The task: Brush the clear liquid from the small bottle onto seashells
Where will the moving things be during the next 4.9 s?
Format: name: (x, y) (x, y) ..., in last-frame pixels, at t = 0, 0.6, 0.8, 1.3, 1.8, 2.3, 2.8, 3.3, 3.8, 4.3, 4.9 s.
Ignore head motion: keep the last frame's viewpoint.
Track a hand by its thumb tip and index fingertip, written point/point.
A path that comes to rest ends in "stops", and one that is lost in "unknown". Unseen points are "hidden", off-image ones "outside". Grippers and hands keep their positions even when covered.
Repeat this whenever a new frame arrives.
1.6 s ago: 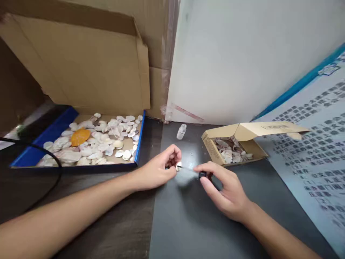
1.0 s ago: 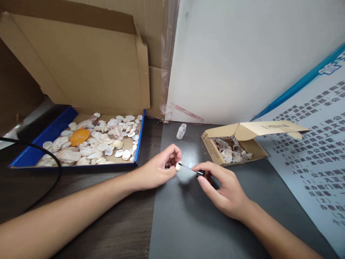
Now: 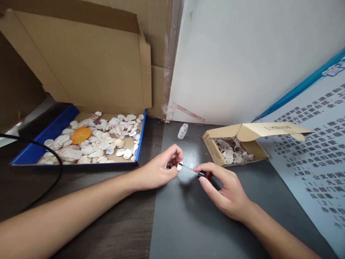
small white seashell: (180, 167) (180, 167) (180, 166) (180, 167) (180, 167) (179, 162) (179, 160) (179, 159) (179, 160) (178, 159) (179, 162)
left hand: (181, 168)/(181, 163) (182, 169)/(180, 163) (181, 169)/(180, 163) (182, 169)/(180, 163) (181, 169)/(180, 163) (180, 166)/(178, 156) (180, 163)/(177, 154) (182, 161)/(176, 154) (182, 161)/(177, 154) (179, 164)/(177, 155) (185, 164)/(179, 157)

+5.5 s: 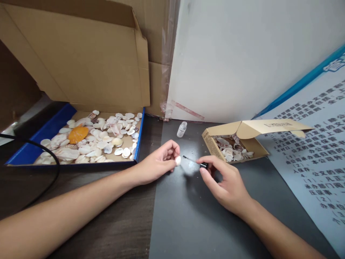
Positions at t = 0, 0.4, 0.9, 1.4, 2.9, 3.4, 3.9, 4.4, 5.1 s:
left hand: (185, 162)/(178, 156) (178, 164)/(178, 156) stops
right hand: (202, 169)/(197, 166) (202, 175)/(195, 170) (201, 175)/(194, 170) (202, 173)/(196, 168) (200, 173)/(194, 168) (202, 172)/(196, 166) (202, 176)/(196, 170) (201, 174)/(194, 168) (201, 173)/(195, 168)

